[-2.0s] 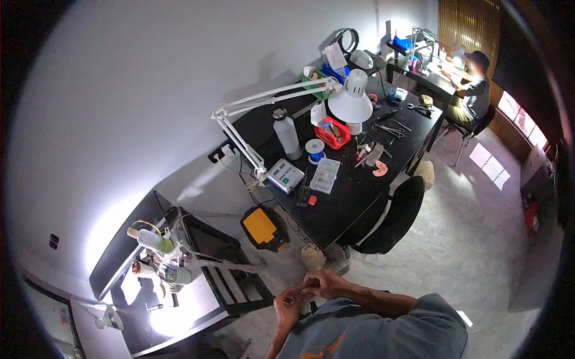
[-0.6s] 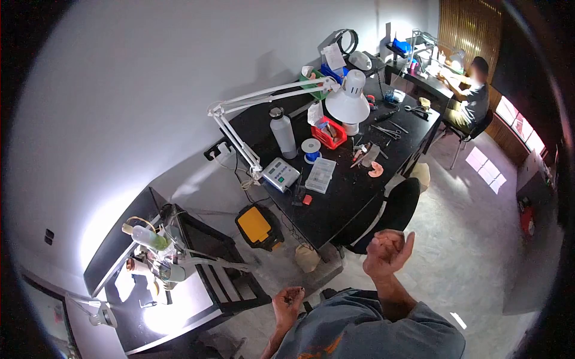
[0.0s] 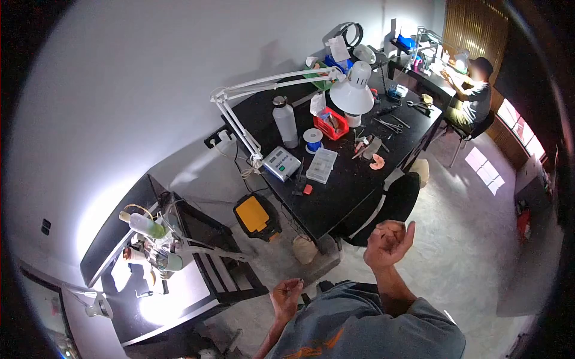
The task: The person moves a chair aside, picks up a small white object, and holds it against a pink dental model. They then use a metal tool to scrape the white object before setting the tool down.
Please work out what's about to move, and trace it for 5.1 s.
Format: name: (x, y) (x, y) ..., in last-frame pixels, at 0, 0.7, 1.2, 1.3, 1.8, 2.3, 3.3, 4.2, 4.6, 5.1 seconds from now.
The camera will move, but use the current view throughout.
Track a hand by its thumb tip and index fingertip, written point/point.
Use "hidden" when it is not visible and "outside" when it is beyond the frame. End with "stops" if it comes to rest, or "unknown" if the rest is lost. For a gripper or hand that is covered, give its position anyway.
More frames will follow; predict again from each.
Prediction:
small white dental piece: (300, 281) (302, 278) (307, 272) (309, 270) (307, 270) (306, 275) (304, 272) (306, 275) (305, 279) (315, 273)
left hand: (299, 284)/(299, 282) (302, 281)/(301, 280) (306, 275)/(304, 272) (308, 273)/(305, 270) (306, 273)/(304, 270) (304, 278)/(302, 275) (302, 275)/(304, 273) (305, 278)/(305, 276) (302, 281)/(303, 278) (312, 274)/(313, 271)
right hand: (376, 232)/(411, 220) (342, 232)/(356, 198) (360, 218)/(388, 189) (362, 218)/(390, 190) (360, 220)/(388, 192) (355, 222)/(379, 192) (356, 223)/(372, 194) (366, 221)/(364, 216) (391, 218)/(414, 226) (396, 225)/(399, 231)

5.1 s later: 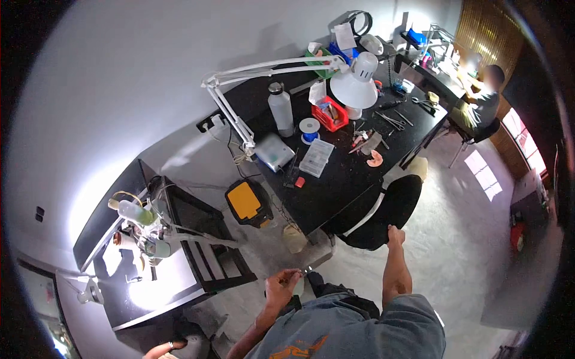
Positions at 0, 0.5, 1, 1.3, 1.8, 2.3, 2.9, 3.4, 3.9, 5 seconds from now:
black office chair: (386, 214) (390, 233) (398, 246) (401, 249) (390, 248) (394, 257) hidden hidden hidden hidden
small white dental piece: (300, 273) (284, 281) (282, 277) (290, 270) (285, 255) (262, 245) (322, 178) (340, 169) (342, 148) (352, 153)
left hand: (297, 274)/(298, 271) (281, 281)/(281, 278) (280, 278)/(281, 275) (289, 271)/(288, 268) (285, 257)/(283, 254) (261, 247)/(259, 245) (322, 179)/(319, 179) (340, 171)/(340, 171) (342, 150)/(343, 150) (351, 155)/(352, 154)
right hand: (389, 225)/(391, 232) (412, 254)/(411, 260) (426, 284)/(424, 291) (426, 289)/(426, 296) (424, 290)/(422, 294) (426, 302)/(429, 308) (408, 158)/(413, 150) (385, 119)/(385, 118) (411, 96)/(435, 89) (362, 55)/(374, 42)

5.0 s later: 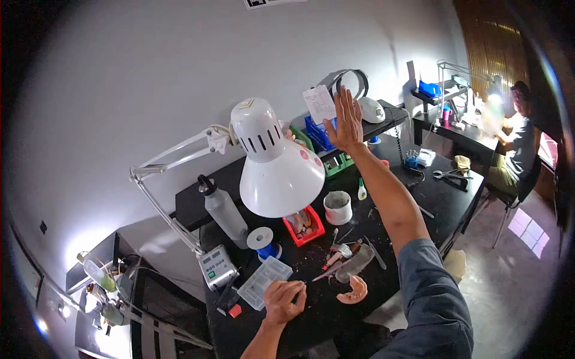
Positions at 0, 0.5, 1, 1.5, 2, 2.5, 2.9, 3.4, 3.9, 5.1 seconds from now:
small white dental piece: (304, 285) (301, 282) (303, 282) (302, 281) (302, 281) (300, 282) (294, 281) (293, 280) (281, 276) (293, 278)
left hand: (302, 287)/(302, 287) (300, 286)/(300, 285) (301, 285)/(300, 283) (300, 285)/(299, 283) (300, 284)/(299, 283) (297, 284)/(296, 285) (293, 285)/(291, 284) (290, 282)/(289, 281) (280, 279)/(279, 277) (290, 280)/(288, 277)
right hand: (325, 120)/(337, 93) (322, 134)/(331, 112) (326, 131)/(334, 107) (350, 143)/(357, 118) (446, 77)/(463, 61) (444, 65)/(467, 53) (421, 98)/(440, 76) (455, 121)/(462, 115) (351, 189)/(350, 187) (316, 254)/(314, 247)

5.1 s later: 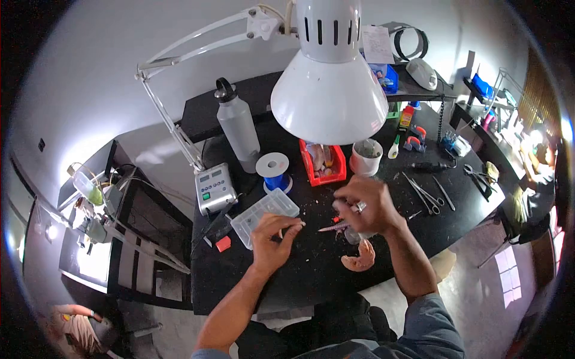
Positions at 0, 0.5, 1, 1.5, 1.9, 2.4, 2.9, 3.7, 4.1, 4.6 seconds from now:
left hand: (298, 226)/(297, 221) (299, 230)/(296, 223) (305, 235)/(303, 228) stops
right hand: (339, 203)/(340, 195) (336, 205)/(335, 198) (318, 239)/(312, 228) (312, 239)/(311, 230) (312, 235)/(311, 228) stops

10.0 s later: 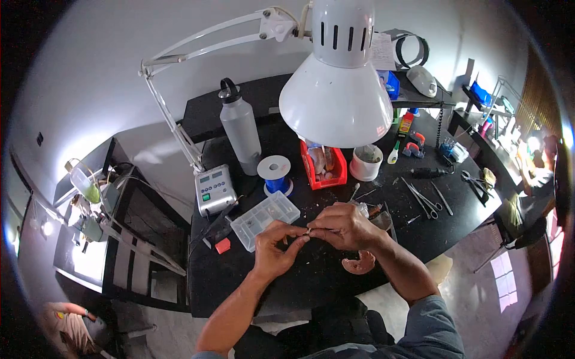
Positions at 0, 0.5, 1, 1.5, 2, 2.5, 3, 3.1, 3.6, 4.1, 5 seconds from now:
left hand: (305, 239)/(304, 232) (305, 239)/(303, 230) (305, 239)/(305, 232) (305, 240)/(303, 231) (304, 239)/(302, 232) (307, 226)/(306, 220) (306, 230)/(306, 223) stops

